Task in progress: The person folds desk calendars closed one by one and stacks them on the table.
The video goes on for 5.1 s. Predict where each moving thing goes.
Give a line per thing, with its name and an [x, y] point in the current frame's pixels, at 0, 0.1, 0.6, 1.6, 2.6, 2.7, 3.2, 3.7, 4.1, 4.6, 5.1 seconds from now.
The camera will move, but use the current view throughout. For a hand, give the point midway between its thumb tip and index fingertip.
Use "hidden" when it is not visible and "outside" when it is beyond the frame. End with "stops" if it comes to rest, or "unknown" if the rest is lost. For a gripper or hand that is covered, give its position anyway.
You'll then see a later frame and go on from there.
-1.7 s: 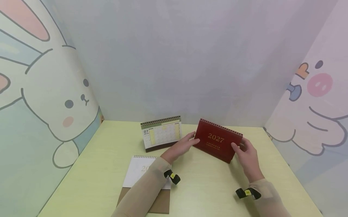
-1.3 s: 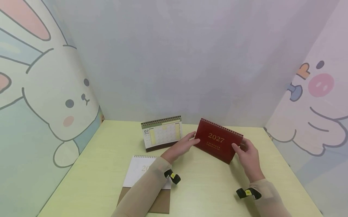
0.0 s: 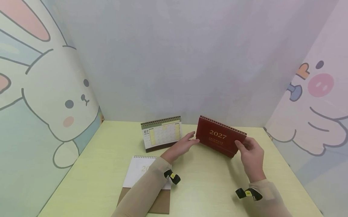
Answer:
red 2027 desk calendar: [220, 137] [220, 137] [220, 139] [219, 140] [219, 143] [219, 143] [219, 143] [219, 144] [219, 145] [216, 148] [213, 152]

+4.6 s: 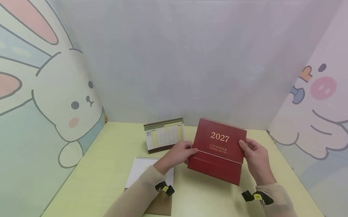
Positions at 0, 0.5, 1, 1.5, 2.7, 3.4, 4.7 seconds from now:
red 2027 desk calendar: [218, 150] [215, 154] [210, 161] [206, 166] [202, 178] [202, 182] [201, 183]
left hand: [198, 154] [195, 160] [191, 169] [188, 176] [182, 189] [180, 194] [179, 195]
right hand: [241, 141] [236, 143] [230, 148] [225, 152] [218, 164] [218, 168] [219, 171]

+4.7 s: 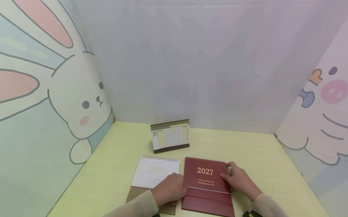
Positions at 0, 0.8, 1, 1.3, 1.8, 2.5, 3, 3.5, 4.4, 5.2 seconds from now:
left hand: [184, 195] [188, 193] [186, 192] [186, 183] [205, 170] [208, 179] unknown
right hand: [225, 173] [225, 174] [225, 174] [227, 166] [215, 167] [206, 182] stops

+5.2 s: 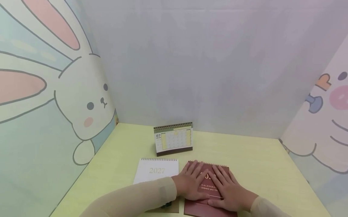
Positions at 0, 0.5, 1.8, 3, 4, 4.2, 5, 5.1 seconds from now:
right hand: [208, 189] [209, 189] [210, 179] [228, 186] [229, 179] [230, 178] [230, 173] [229, 173]

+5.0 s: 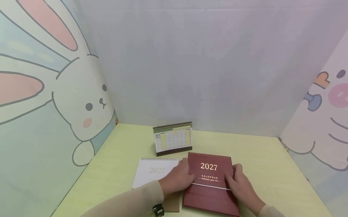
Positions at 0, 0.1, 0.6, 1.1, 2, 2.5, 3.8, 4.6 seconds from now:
red 2027 desk calendar: [210, 182] [210, 182] [204, 182] [199, 182] [191, 182] [187, 183] [180, 185] [176, 185]
left hand: [192, 170] [192, 170] [187, 170] [182, 171] [176, 170] [172, 170] [165, 174] [161, 172]
right hand: [230, 172] [229, 172] [223, 172] [217, 172] [210, 173] [205, 174] [199, 179] [195, 179]

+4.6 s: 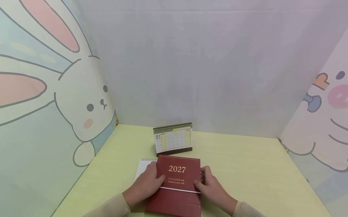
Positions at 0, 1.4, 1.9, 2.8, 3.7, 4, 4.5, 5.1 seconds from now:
red 2027 desk calendar: [176, 185] [169, 185] [166, 186] [162, 185] [161, 186] [161, 185] [158, 184] [156, 184]
left hand: [161, 173] [155, 173] [153, 173] [148, 174] [143, 172] stops
right hand: [195, 180] [187, 181] [184, 181] [180, 182] [175, 184] [175, 184] [174, 183] [173, 181]

